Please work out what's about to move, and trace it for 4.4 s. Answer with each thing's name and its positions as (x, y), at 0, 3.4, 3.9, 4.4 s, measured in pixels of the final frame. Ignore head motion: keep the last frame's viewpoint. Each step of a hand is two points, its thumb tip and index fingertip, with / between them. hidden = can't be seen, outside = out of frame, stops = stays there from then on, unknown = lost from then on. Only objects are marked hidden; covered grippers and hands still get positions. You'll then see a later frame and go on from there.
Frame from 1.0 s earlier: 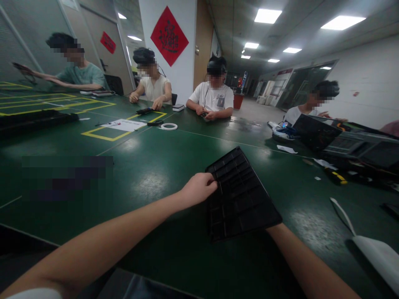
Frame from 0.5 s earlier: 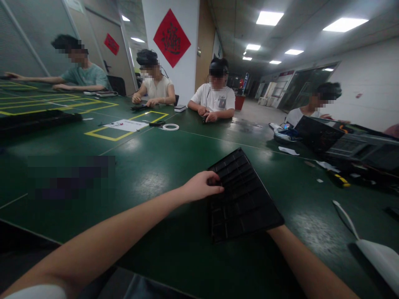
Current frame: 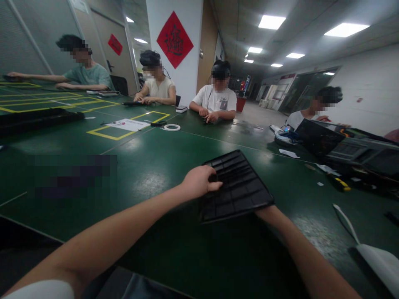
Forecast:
black ribbed plastic tray: (234, 187) (241, 196) (239, 196) (221, 171)
left hand: (218, 183)/(212, 177) (222, 186)/(217, 190) (223, 188)/(221, 183) (208, 173)/(202, 168)

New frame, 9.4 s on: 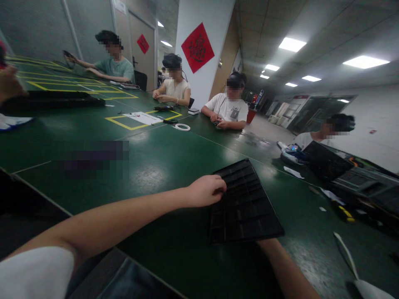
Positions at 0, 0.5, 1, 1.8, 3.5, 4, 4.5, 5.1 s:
black ribbed plastic tray: (243, 204) (243, 204) (225, 176) (221, 174) (241, 203) stops
small black handheld tool: hidden hidden (257, 195) (247, 196) hidden hidden hidden hidden
left hand: (220, 196)/(226, 195) (230, 204)/(227, 188) (216, 176)/(208, 171) (212, 174)/(206, 169) (222, 187)/(222, 190) (222, 194)/(221, 197) (225, 192)/(221, 192) (224, 183)/(222, 186)

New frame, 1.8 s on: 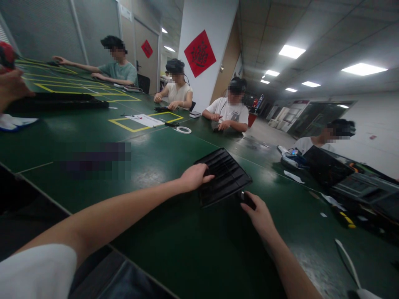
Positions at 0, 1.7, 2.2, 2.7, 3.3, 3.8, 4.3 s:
black ribbed plastic tray: (222, 177) (241, 207) (241, 207) (241, 206) (242, 207) (241, 206) (225, 177)
small black handheld tool: (247, 200) hidden hidden hidden hidden hidden (259, 200)
left hand: (213, 177)/(207, 172) (223, 190)/(222, 194) (222, 197)/(221, 200) (225, 195)/(222, 195) (225, 186)/(222, 189) (229, 206)/(224, 193) (216, 178)/(209, 172)

